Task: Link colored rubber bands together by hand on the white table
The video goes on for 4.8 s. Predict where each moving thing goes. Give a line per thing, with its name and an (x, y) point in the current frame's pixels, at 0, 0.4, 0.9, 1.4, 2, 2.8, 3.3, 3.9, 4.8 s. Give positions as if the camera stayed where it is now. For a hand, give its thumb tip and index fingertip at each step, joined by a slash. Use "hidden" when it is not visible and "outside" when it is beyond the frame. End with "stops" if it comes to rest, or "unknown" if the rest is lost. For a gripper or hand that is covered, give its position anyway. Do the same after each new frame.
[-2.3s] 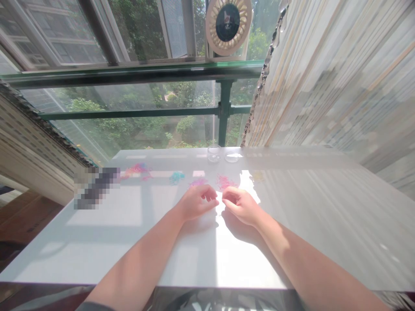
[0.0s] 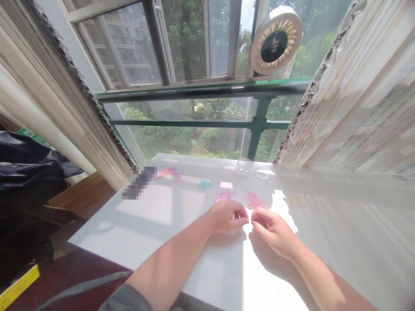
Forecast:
small pink rubber band: (250, 220) (252, 215) (265, 207) (269, 206) hidden hidden hidden hidden hidden
small pink rubber band: hidden hidden hidden hidden hidden (172, 175) (221, 193) (252, 213) (249, 213)
left hand: (246, 222)/(246, 223) (245, 221)/(246, 221) (242, 216)/(243, 218) (237, 208)/(237, 211) (178, 186)/(176, 180) (172, 176)/(173, 176) (218, 194)/(218, 194) (251, 214)/(249, 214) (244, 215)/(245, 218)
right hand: (256, 224)/(256, 229) (258, 217)/(256, 221) (269, 206)/(267, 209) (276, 206)/(270, 205) (252, 223)/(255, 233) (252, 223)/(254, 233) (252, 223)/(251, 228) (257, 216)/(253, 216) (255, 216)/(251, 219)

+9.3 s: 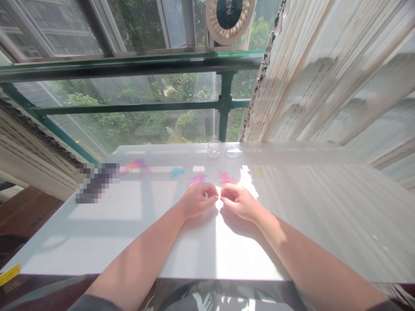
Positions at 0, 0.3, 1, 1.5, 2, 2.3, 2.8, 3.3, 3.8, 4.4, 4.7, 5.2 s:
small pink rubber band: (219, 197) (219, 196) (233, 182) (236, 180) hidden hidden hidden hidden hidden hidden hidden hidden
small pink rubber band: hidden hidden hidden hidden hidden hidden hidden (143, 167) (169, 167) (221, 193) (219, 194) (218, 189)
left hand: (215, 197)/(216, 199) (215, 197)/(216, 199) (211, 194)/(213, 197) (211, 195)/(213, 197) (197, 186)/(198, 191) (152, 177)/(149, 172) (146, 176)/(147, 175) (144, 171)/(145, 165) (170, 168)/(166, 162) (217, 198)/(221, 189) (216, 196)/(219, 191) (212, 194)/(215, 189)
right hand: (225, 201)/(223, 202) (226, 200)/(225, 201) (239, 185)/(235, 186) (241, 178)/(238, 182) (224, 200)/(228, 208) (224, 201)/(230, 209) (224, 202)/(230, 209) (224, 202)/(229, 209) (224, 202)/(229, 209) (223, 196)/(227, 203) stops

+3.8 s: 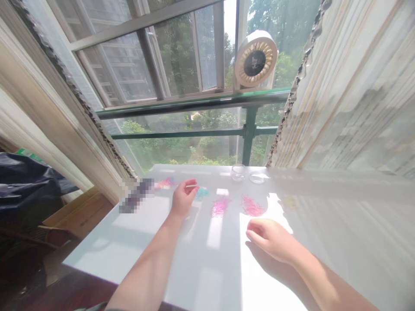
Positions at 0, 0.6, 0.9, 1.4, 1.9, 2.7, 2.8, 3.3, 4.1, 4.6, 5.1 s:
small pink rubber band: (196, 187) (247, 221) (246, 221) (244, 215) (245, 223) stops
left hand: (197, 188)/(194, 181) (243, 225)/(248, 216) (242, 224)/(245, 218) (238, 221)/(241, 215) (241, 226)/(243, 229) (239, 224)/(240, 228) stops
right hand: (251, 231)/(257, 241) (250, 225)/(255, 233) (251, 227)/(253, 235) (251, 226)/(252, 234) (250, 225)/(254, 234) (251, 228)/(251, 232) (252, 228)/(252, 232) (252, 229)/(252, 234) (251, 230)/(251, 234) (254, 232)/(256, 234) (256, 232)/(256, 234)

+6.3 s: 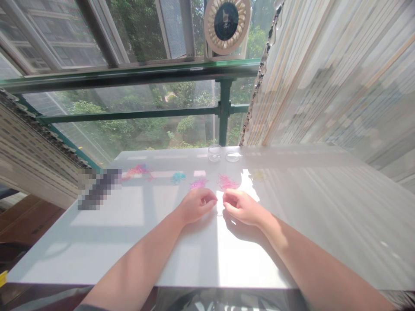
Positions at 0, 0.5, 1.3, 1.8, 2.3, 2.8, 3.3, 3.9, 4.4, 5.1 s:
small pink rubber band: (220, 202) (220, 202) (220, 202) (221, 201) (221, 202) (220, 202) (234, 189) (238, 186) (249, 179) (239, 185)
left hand: (214, 202)/(216, 204) (214, 202)/(216, 204) (214, 202)/(216, 205) (213, 202)/(216, 205) (214, 202)/(216, 204) (213, 202)/(216, 204) (209, 197)/(212, 200) (201, 190)/(203, 192) stops
right hand: (228, 206)/(229, 208) (229, 206)/(229, 208) (229, 206)/(229, 208) (229, 206)/(229, 208) (229, 206)/(229, 208) (229, 206)/(229, 208) (238, 190)/(236, 192) (243, 187)/(241, 189) (255, 180)/(249, 179) (248, 185)/(241, 180)

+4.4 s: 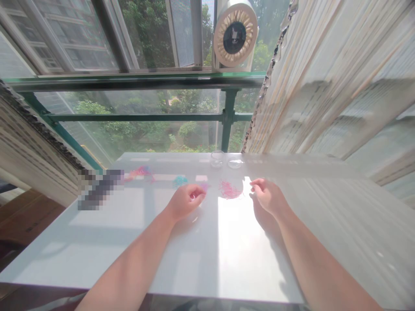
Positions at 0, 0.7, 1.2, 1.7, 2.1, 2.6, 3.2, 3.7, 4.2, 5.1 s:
small pink rubber band: (250, 187) (241, 192) (243, 187) hidden hidden hidden hidden hidden hidden hidden
left hand: (203, 196)/(204, 197) (203, 196)/(205, 198) (203, 196)/(205, 198) (203, 196)/(206, 197) (205, 196)/(207, 198) (204, 196)/(207, 198) (205, 196)/(207, 199) (195, 190)/(198, 192) (139, 188)/(140, 183) (143, 182)/(145, 183)
right hand: (257, 188)/(251, 186) (250, 193)/(243, 188) (250, 191)/(244, 186) (232, 198)/(228, 188) (220, 201)/(219, 190) (221, 198)/(223, 182) (226, 193)/(223, 189) (235, 190)/(232, 192) (220, 220)/(233, 222) (221, 213)/(233, 220)

